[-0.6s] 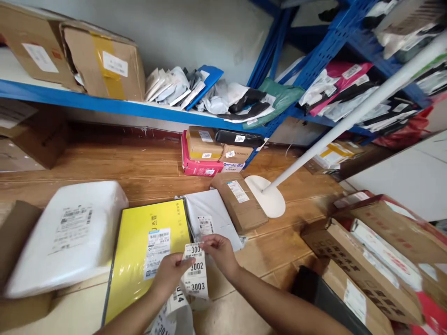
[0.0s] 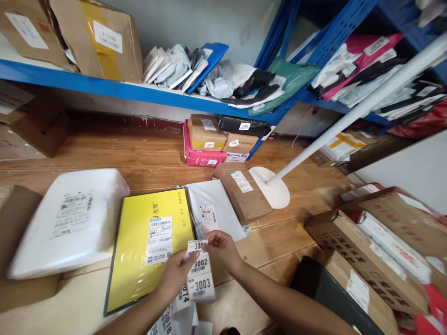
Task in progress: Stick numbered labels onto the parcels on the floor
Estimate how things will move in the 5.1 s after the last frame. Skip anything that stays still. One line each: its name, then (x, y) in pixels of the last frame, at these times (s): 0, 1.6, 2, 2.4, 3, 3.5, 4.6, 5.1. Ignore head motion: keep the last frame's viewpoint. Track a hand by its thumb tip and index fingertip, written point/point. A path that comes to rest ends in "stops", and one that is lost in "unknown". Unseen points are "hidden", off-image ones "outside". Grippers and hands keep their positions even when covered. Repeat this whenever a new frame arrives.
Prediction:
long white label backing strip: (200, 278) hidden (209, 291) (205, 286) (199, 307) (201, 332) (192, 324) outside
number label 3001: (198, 248) (250, 233) hidden hidden hidden hidden hidden hidden
number label 3002: (200, 265) hidden (212, 276) (209, 269) (206, 279) hidden hidden hidden
number label 3003: (201, 286) hidden (213, 296) (211, 290) (206, 300) (205, 315) (190, 290) outside
number label 3004: hidden hidden hidden hidden (205, 319) outside (195, 317) outside
right hand: (199, 246)/(203, 242) (247, 235)/(245, 233) (207, 273)/(211, 274) (212, 260)/(212, 267) (210, 267)/(213, 269) (223, 247)/(229, 248) (189, 293)/(193, 290) outside

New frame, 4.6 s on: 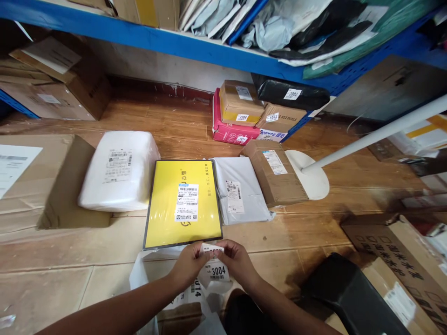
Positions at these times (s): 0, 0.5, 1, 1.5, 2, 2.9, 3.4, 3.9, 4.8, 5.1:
long white label backing strip: (214, 276) outside (121, 314) (133, 303) (137, 307) (96, 293) (77, 292) (67, 296) (75, 297) (68, 291)
number label 3003: (213, 250) (153, 315) (129, 282) (151, 267) hidden hidden hidden hidden hidden hidden
number label 3004: (217, 273) outside (125, 314) (143, 291) (142, 306) (110, 268) (92, 259) (86, 253) (130, 211) (124, 210)
number label 3005: hidden hidden hidden hidden hidden (96, 299) (85, 286) (78, 281) (74, 287) (68, 282)
left hand: (213, 251)/(209, 256) (150, 315)/(145, 327) (137, 284)/(141, 287) (151, 269)/(148, 277) (139, 300)/(127, 314) (95, 269)/(106, 284) (90, 259)/(93, 274) (79, 251)/(90, 267) (74, 277)/(64, 297) (65, 274)/(52, 294)
right hand: (213, 253)/(215, 251) (157, 318)/(156, 311) (129, 284)/(141, 283) (157, 265)/(161, 269) (191, 247)/(201, 248) (103, 272)/(110, 260) (92, 253)/(103, 251) (85, 248)/(97, 245) (128, 208)/(136, 210) (113, 216)/(122, 216)

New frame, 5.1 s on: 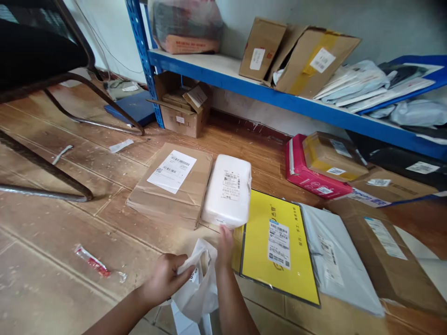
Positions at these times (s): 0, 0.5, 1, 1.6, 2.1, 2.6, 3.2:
long white label backing strip: (196, 284) (192, 273) (189, 272) (189, 268) (173, 275) (168, 288) (166, 283)
number label 3005: (194, 274) (204, 253) (197, 247) (196, 245) (177, 250) (176, 230) hidden
left hand: (195, 266)/(182, 279) (192, 251)/(194, 249) (191, 238)/(178, 255) (191, 233)/(184, 253) (175, 238)/(165, 255) (167, 269)/(155, 283) (160, 255)/(149, 273)
right hand: (220, 227)/(217, 227) (203, 249)/(200, 245) (201, 240)/(200, 239) (204, 234)/(201, 236) (183, 246)/(184, 249) (181, 230)/(182, 234) (175, 236)/(175, 225)

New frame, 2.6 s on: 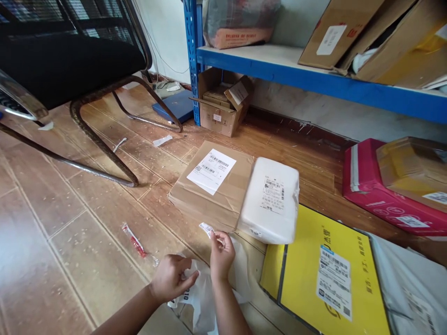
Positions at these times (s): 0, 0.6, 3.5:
left hand: (197, 269)/(185, 278) (192, 253)/(181, 268) unknown
right hand: (213, 232)/(213, 236) (208, 237)/(209, 226) unknown

